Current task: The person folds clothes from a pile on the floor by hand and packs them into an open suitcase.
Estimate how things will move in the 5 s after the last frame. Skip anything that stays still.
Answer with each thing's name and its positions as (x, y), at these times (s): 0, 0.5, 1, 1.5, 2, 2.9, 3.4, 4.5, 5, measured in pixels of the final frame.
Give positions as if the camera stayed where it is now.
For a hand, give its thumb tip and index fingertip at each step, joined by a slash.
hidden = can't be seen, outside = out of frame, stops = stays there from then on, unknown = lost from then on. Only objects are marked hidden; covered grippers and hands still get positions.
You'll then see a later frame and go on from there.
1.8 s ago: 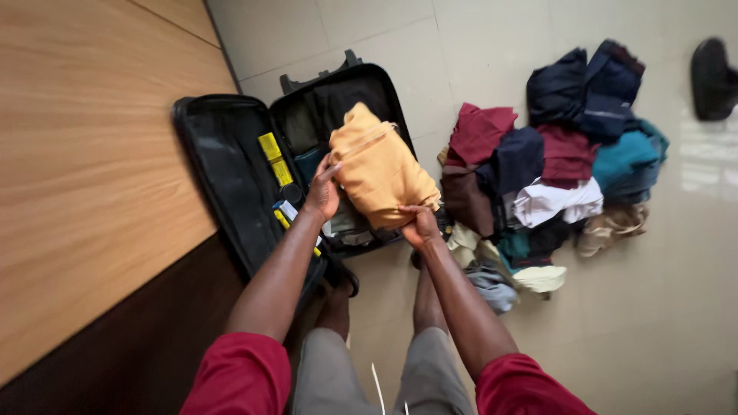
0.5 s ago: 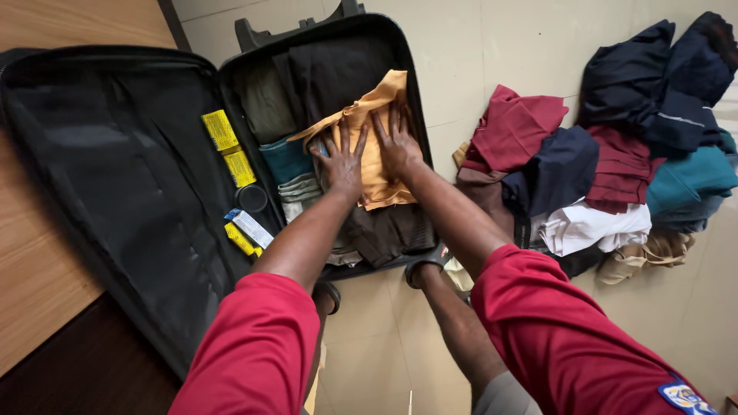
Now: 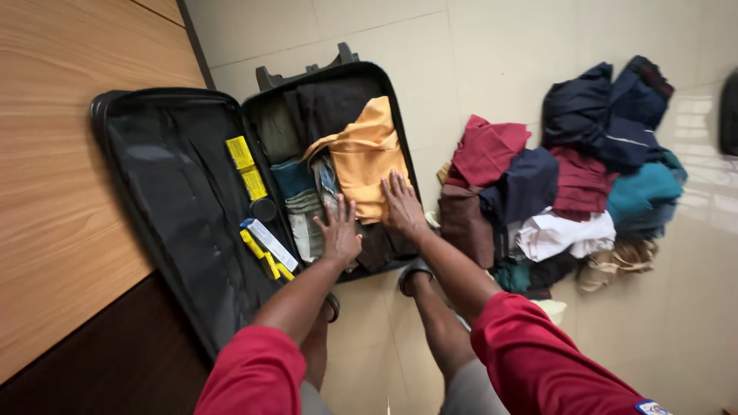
left hand: (360, 242)/(354, 205) (364, 333)/(343, 288) outside unknown
right hand: (387, 215)/(385, 181) (374, 337)/(383, 287) outside unknown

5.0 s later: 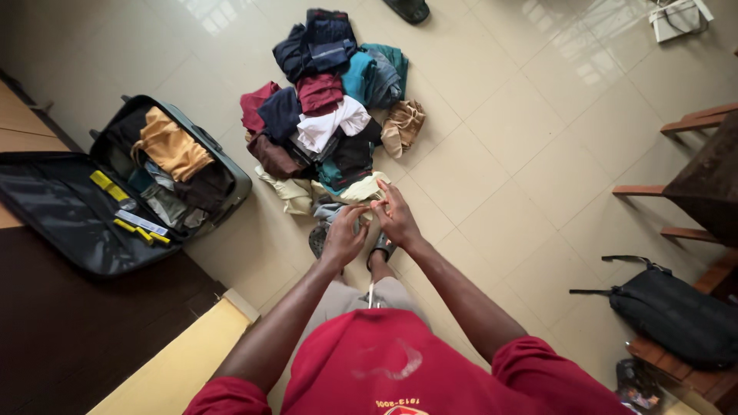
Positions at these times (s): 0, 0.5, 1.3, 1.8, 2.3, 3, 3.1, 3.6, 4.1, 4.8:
cream T-shirt: (364, 188) (364, 188) (379, 194) (359, 198) (338, 178) (334, 167) (333, 178) (332, 218) (367, 247) (418, 313)
left hand: (368, 225)/(368, 209) (361, 196)/(362, 185) (357, 203)/(363, 188) (359, 212)/(364, 203) (347, 205)/(347, 201) (299, 188)/(323, 190) (310, 205)/(324, 204) (316, 255)/(328, 243) (349, 274)/(359, 252) (398, 374)/(410, 358)
right hand: (375, 204)/(379, 180) (377, 194)/(379, 181) (372, 200)/(374, 195) (359, 204)/(367, 191) (360, 185)/(360, 182) (305, 221)/(306, 212) (307, 227)/(305, 218) (316, 267)/(312, 263) (383, 331)/(371, 323) (488, 395)/(473, 350)

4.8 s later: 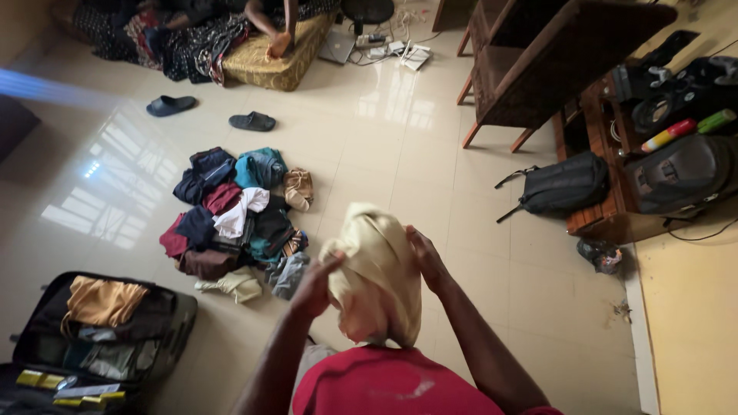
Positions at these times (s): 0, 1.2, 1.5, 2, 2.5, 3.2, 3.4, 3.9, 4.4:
cream T-shirt: (375, 273) (331, 260) (294, 269) (263, 279) (293, 262) (298, 259) (277, 261) (274, 236) (269, 237)
left hand: (343, 259)/(353, 256) (274, 248)/(323, 260) (260, 256)/(289, 246) (295, 319)/(301, 294) (268, 285)/(268, 287) (283, 231)/(284, 227) (254, 237)/(260, 227) (294, 250)/(288, 234) (240, 227)/(249, 233)
right hand: (412, 231)/(397, 229) (336, 253)/(322, 250) (293, 300)/(293, 306) (299, 251)/(293, 236) (318, 244)/(299, 240) (311, 221)/(306, 214) (314, 212)/(316, 219) (279, 231)/(272, 216) (294, 202)/(290, 200)

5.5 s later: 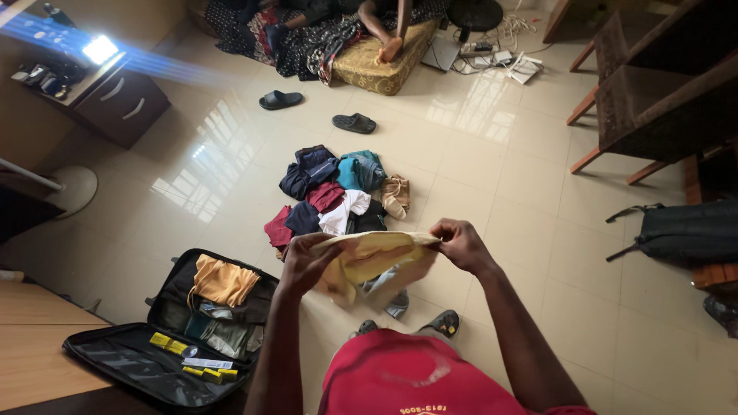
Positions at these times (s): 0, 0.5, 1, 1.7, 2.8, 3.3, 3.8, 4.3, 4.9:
cream T-shirt: (375, 263) (377, 272) (379, 259) (365, 257) (375, 276) (364, 277) (358, 273) (349, 271) (354, 252)
left hand: (342, 246)/(341, 244) (340, 249)/(335, 249) (334, 229)/(336, 232) (352, 233)/(362, 238) (353, 266)/(344, 224) (365, 272)/(364, 250) (356, 248)/(358, 238) (318, 241)/(323, 231) (306, 224)/(309, 214)
right hand: (426, 242)/(430, 239) (423, 249)/(426, 246) (414, 214)/(412, 222) (365, 241)/(360, 239) (393, 262)/(367, 252) (394, 254)/(370, 246) (376, 265)/(368, 237) (386, 257)/(386, 254) (398, 257)/(401, 242)

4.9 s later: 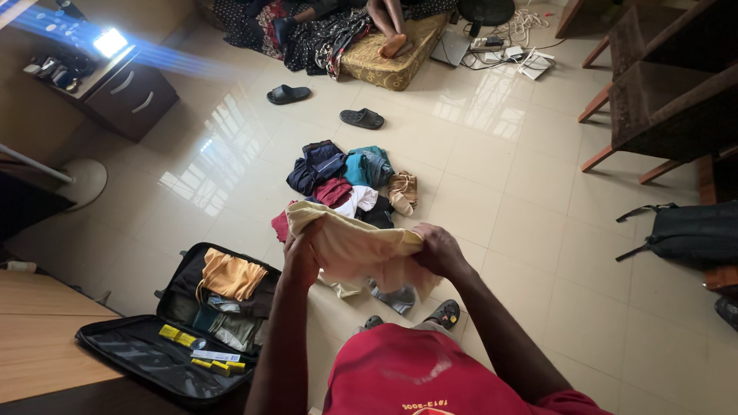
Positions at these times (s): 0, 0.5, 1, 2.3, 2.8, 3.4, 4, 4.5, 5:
cream T-shirt: (362, 249) (350, 245) (366, 240) (372, 236) (370, 250) (387, 235) (366, 225) (359, 233) (375, 239)
left hand: (314, 221)/(317, 211) (289, 228)/(281, 211) (297, 224)/(305, 216) (353, 231)/(351, 216) (348, 257)/(348, 227) (358, 227)/(357, 222) (375, 240)/(373, 221) (350, 227)/(356, 204) (329, 206)/(324, 198)
right hand: (406, 254)/(409, 239) (429, 237)/(436, 236) (434, 230)/(423, 213) (412, 230)/(414, 196) (421, 257)/(410, 199) (418, 223)/(421, 214) (406, 263)/(389, 233) (390, 264)/(391, 217) (388, 258)/(399, 243)

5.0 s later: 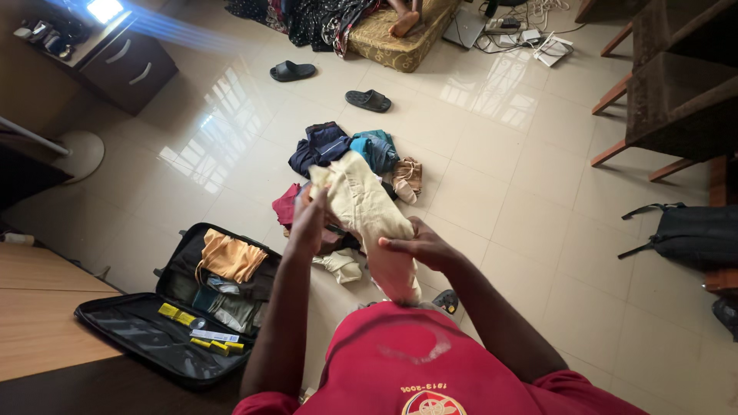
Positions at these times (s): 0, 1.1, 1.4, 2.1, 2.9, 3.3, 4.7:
cream T-shirt: (371, 221) (367, 235) (365, 232) (374, 235) (380, 239) (416, 202) (381, 213)
left hand: (326, 184)/(321, 176) (358, 211)/(354, 188) (353, 211)/(350, 190) (357, 214)/(361, 198) (359, 213)/(366, 195) (383, 236)/(367, 211) (357, 224)/(360, 214)
right hand: (384, 241)/(396, 227) (380, 270)/(372, 234) (382, 259)/(383, 239) (392, 254)/(389, 219) (391, 260)/(401, 241) (425, 206)/(421, 211) (392, 232)/(385, 278)

